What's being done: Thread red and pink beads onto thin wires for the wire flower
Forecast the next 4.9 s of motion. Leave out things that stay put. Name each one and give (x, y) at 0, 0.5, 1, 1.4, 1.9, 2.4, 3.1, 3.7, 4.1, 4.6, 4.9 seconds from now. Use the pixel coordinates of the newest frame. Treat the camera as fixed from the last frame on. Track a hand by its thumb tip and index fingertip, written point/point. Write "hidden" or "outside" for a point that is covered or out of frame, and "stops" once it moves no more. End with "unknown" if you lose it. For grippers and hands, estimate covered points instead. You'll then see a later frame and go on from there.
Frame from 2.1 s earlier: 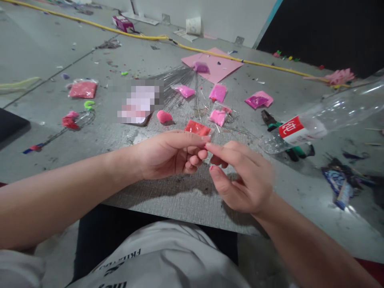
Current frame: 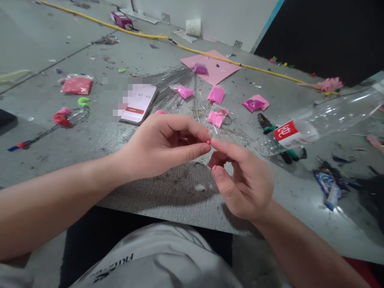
tiny pink clay rosebud: (209, 142) (209, 143) (209, 156) (209, 157) (209, 159) (210, 157) (209, 158) (212, 159) (212, 161) (212, 167) (211, 173)
left hand: (210, 152)/(212, 146) (210, 154)/(212, 149) (211, 164)/(212, 165) (208, 162)/(212, 165) (205, 165)/(210, 166) (205, 162)/(207, 164) (204, 160)/(208, 161) (207, 162)/(212, 163) (207, 163)/(214, 164) (209, 171)/(215, 173) (208, 175)/(212, 175)
right hand: (215, 172)/(209, 142) (218, 170)/(210, 147) (216, 165)/(213, 160) (216, 165)/(210, 159) (214, 164)/(208, 161) (212, 163)/(208, 161) (213, 161)/(210, 160) (214, 163)/(213, 161) (214, 164)/(214, 166) (213, 170)/(213, 175) (213, 173)/(211, 179)

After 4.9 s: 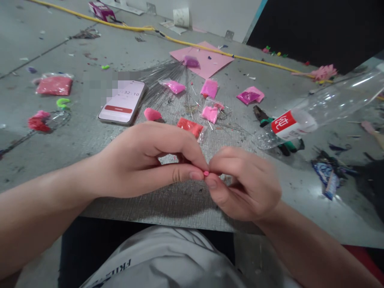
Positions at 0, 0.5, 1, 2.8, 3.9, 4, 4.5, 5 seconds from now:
pink clay lump: (152, 115) (152, 115) (152, 115) (152, 115) (190, 144) (191, 146) (190, 143) (186, 130)
tiny pink clay rosebud: (206, 174) (206, 172) (206, 173) hidden (188, 181) stops
left hand: (202, 177)/(206, 178) (203, 177)/(206, 177) (204, 180)/(207, 179) (185, 171)/(183, 178) (200, 145)/(196, 143) (200, 147)/(197, 143) (200, 152)/(198, 142) (195, 138)/(188, 132)
right hand: (208, 175)/(206, 182) (206, 176)/(207, 181) (206, 173)/(205, 176) (219, 159)/(211, 157) (203, 152)/(201, 143) (204, 152)/(200, 146) (206, 150)/(202, 150) (222, 145)/(216, 154)

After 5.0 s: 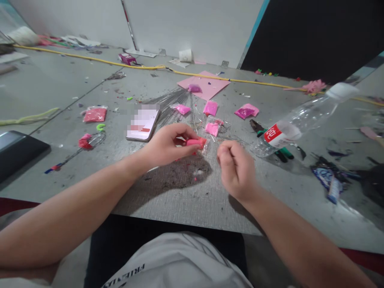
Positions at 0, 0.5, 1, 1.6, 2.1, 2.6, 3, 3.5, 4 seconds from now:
pink clay lump: (194, 142) (176, 133) (178, 131) (181, 129) stops
small pink clay petal: hidden hidden (208, 153) (203, 157) (202, 158) (204, 160) (205, 157) (212, 149) (212, 149)
left hand: (201, 148)/(196, 143) (183, 136)/(180, 131) (197, 141)/(197, 140) (204, 163)/(203, 169) (201, 167)/(201, 170) (200, 167)/(198, 172) (201, 157)/(199, 164) (193, 177)/(196, 181) (195, 178)/(196, 183)
right hand: (221, 152)/(218, 160) (210, 150)/(213, 154) (209, 156)/(206, 158) (210, 167)/(198, 157) (209, 167)/(198, 160) (205, 167)/(202, 164) (205, 158)/(207, 157) (211, 150)/(213, 153) (211, 150)/(213, 153)

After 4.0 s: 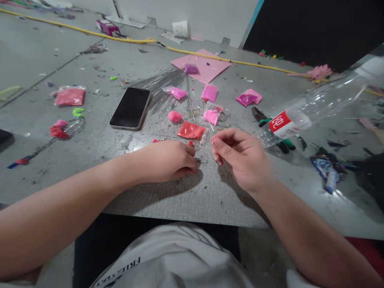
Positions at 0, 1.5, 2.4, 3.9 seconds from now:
tiny pink clay rosebud: hidden (207, 146) (212, 156) (212, 168)
small pink clay petal: (212, 140) (226, 160) (216, 156) hidden
left hand: (192, 171)/(193, 177) (206, 150)/(208, 151) (211, 163)/(218, 157) (217, 175)/(214, 171)
right hand: (212, 141)/(213, 144) (226, 164)/(217, 160) (216, 161)/(209, 165) (212, 172)/(211, 173)

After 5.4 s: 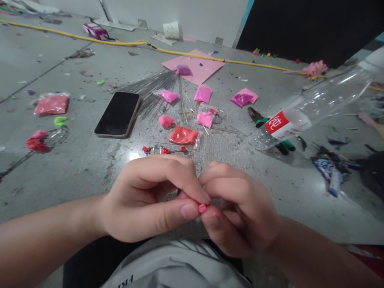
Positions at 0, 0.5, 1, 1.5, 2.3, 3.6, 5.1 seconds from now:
pink clay lump: (166, 122) (166, 122) (166, 122) (166, 122) (166, 122) (166, 122) (186, 163)
tiny pink clay rosebud: (202, 208) (202, 209) (198, 192) hidden hidden (188, 175) (188, 175)
left hand: (210, 217)/(206, 216) (211, 222)/(210, 219) (204, 201)/(208, 199) (193, 185)/(191, 186) (181, 150)/(186, 151) (183, 170)/(185, 174) (190, 167)/(196, 154)
right hand: (193, 220)/(196, 206) (193, 219)/(203, 210) (214, 199)/(207, 194) (235, 147)/(222, 160) (219, 149)/(212, 158) (211, 156)/(211, 167) (203, 165)/(201, 164)

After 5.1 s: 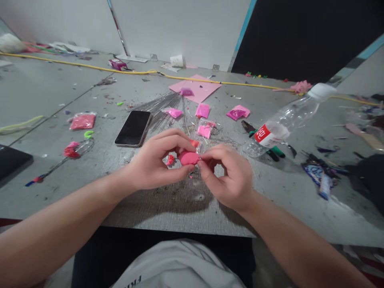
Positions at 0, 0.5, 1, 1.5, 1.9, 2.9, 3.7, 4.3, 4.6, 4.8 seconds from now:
pink clay lump: (189, 158) (185, 157) (168, 137) (163, 137) stops
left hand: (192, 167)/(196, 156) (191, 163)/(192, 156) (175, 140)/(173, 135) (178, 138)/(174, 130) (198, 171)/(194, 175) (193, 172)/(188, 178) (192, 175)/(192, 180) (184, 179)/(181, 182) (186, 178)/(183, 181) (187, 177)/(181, 182)
right hand: (201, 164)/(200, 162) (206, 160)/(207, 167) (196, 165)/(197, 168) (197, 163)/(194, 164) (196, 172)/(187, 168) (195, 175)/(189, 168) (208, 148)/(207, 153) (209, 148)/(208, 155) stops

